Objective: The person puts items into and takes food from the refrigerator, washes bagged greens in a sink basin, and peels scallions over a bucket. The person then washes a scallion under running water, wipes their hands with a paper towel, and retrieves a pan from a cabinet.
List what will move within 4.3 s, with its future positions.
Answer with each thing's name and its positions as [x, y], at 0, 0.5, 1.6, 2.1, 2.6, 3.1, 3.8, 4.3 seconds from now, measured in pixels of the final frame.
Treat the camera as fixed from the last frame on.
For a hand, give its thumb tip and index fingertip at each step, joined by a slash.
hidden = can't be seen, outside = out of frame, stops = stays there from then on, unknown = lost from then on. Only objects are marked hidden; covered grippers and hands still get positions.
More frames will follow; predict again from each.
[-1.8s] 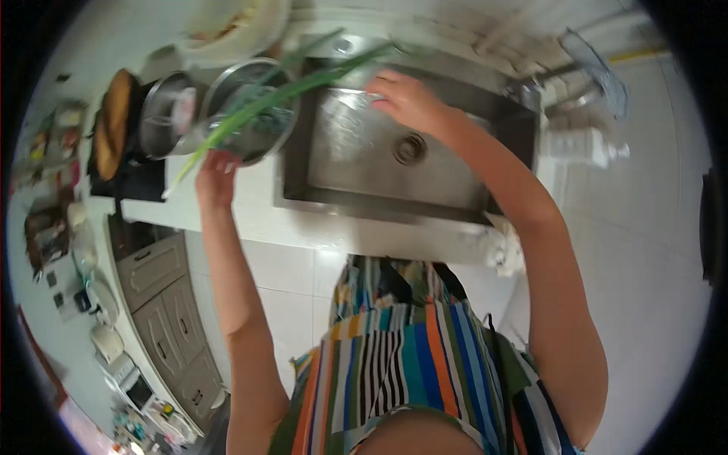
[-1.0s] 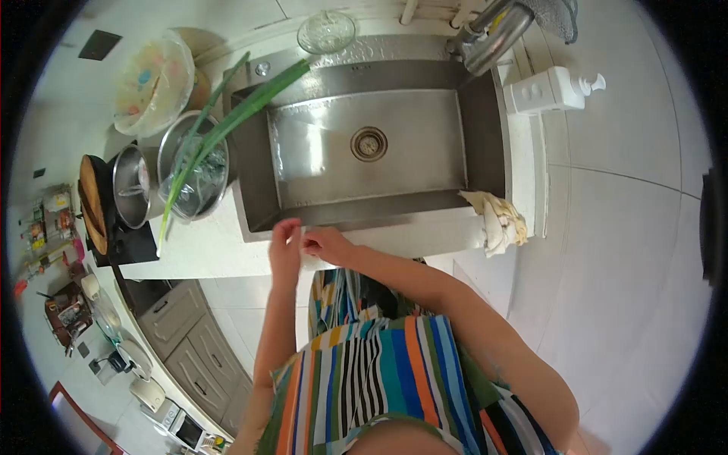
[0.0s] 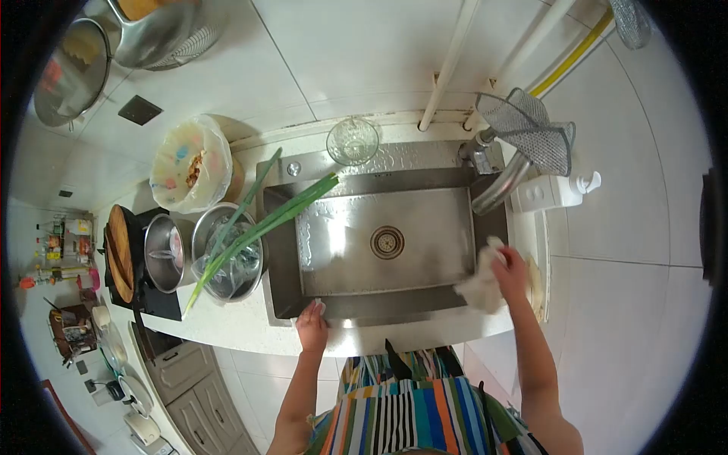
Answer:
white paper towel: [320, 307] [324, 307] [324, 309] [326, 309] [306, 316] [282, 354] [424, 239] [420, 236]
off-white dishcloth: [483, 282] [414, 164] [345, 192] [356, 239] [369, 293] [382, 312] [516, 300] [516, 300]
metal faucet lever: [483, 160] [483, 160] [483, 160] [483, 160] [483, 160] [483, 160] [487, 169] [497, 173]
left hand: [318, 317]/[320, 305] [323, 312]/[324, 308] [324, 313]/[325, 309] [323, 313]/[324, 310] [294, 315]/[296, 311] [263, 352]/[267, 340] [409, 224]/[422, 218] [405, 216]/[424, 218]
right hand: [493, 262]/[498, 250] [422, 157]/[425, 144] [362, 191]/[361, 179] [492, 167]/[495, 161] [379, 298]/[378, 282] [398, 338]/[393, 332] [493, 191]/[498, 177] [418, 233]/[419, 233]

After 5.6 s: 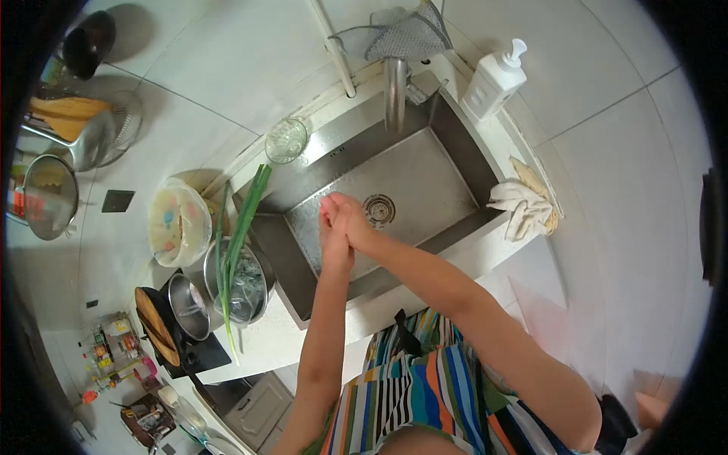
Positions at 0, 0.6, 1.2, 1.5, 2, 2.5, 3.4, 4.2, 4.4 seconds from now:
white paper towel: hidden [368, 232] [462, 236] [457, 232] [472, 242] [476, 265] [507, 261] [486, 283] [479, 282]
left hand: [340, 207]/[342, 199] [364, 248]/[357, 240] [435, 242]/[429, 241] [449, 252]/[446, 243] [451, 271]/[451, 244] [478, 278]/[484, 236] [466, 269]/[507, 258] [506, 302]/[504, 263] [508, 257]/[523, 217]
right hand: [324, 206]/[325, 210] [373, 237]/[366, 231] [495, 252]/[494, 239] [491, 251]/[494, 235] [520, 242]/[516, 244] [527, 221]/[502, 238] [508, 274]/[460, 230] [521, 284]/[505, 262] [517, 302]/[484, 277]

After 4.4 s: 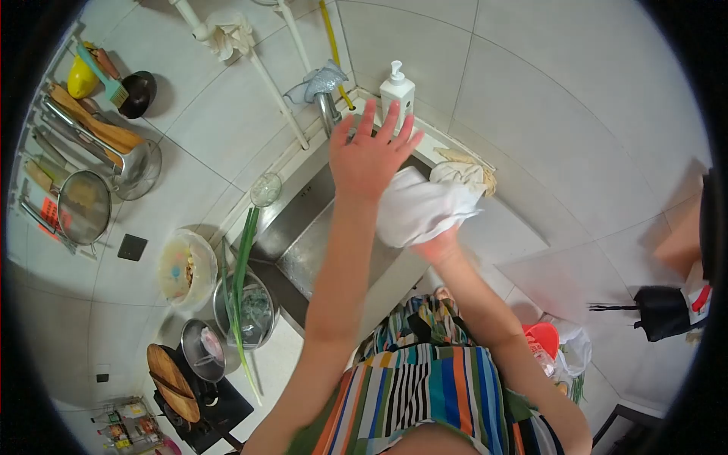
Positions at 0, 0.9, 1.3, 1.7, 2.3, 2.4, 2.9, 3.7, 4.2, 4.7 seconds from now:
white paper towel: [423, 208] [330, 333] [341, 335] [341, 335] [341, 335] [341, 335] [341, 335] hidden hidden hidden
gray cabinet door: hidden [395, 330] [388, 317] [404, 340] [381, 361] [379, 363] [376, 366] [403, 322] [380, 297] [380, 297]
steel pan with gold handles: hidden hidden hidden [396, 284] [392, 282] [392, 282] [389, 280] [557, 390] outside outside
left hand: [379, 125]/[387, 116] [318, 335]/[304, 333] [387, 362]/[384, 351] [404, 359]/[392, 360] [387, 380]/[367, 385] [385, 383]/[368, 385] [388, 383]/[365, 387] [406, 329]/[391, 334] [460, 393]/[457, 380] [504, 407]/[500, 402]
right hand: [445, 192]/[411, 185] [441, 332]/[437, 325] [415, 286]/[417, 268] [445, 368]/[441, 359] [381, 298]/[383, 293] [369, 286]/[372, 280] [382, 296]/[381, 295] [509, 422]/[510, 418] outside outside

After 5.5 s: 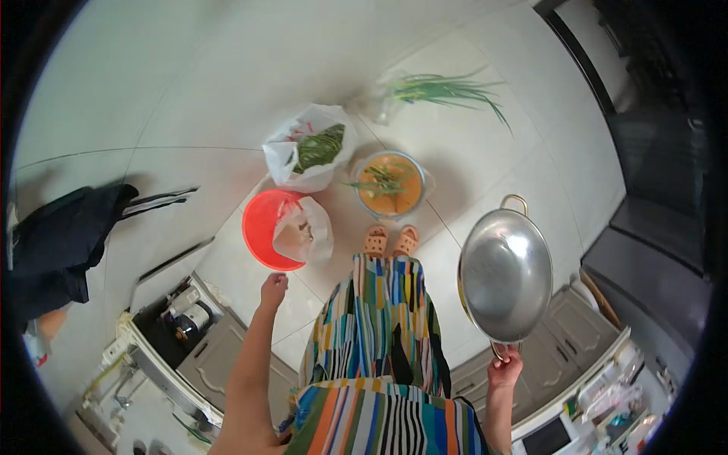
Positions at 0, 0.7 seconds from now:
steel pan with gold handles: [505, 275] [474, 239]
left hand: [285, 277]/[283, 275] [295, 175]/[285, 164]
right hand: [507, 351]/[509, 337] [494, 318]/[495, 310]

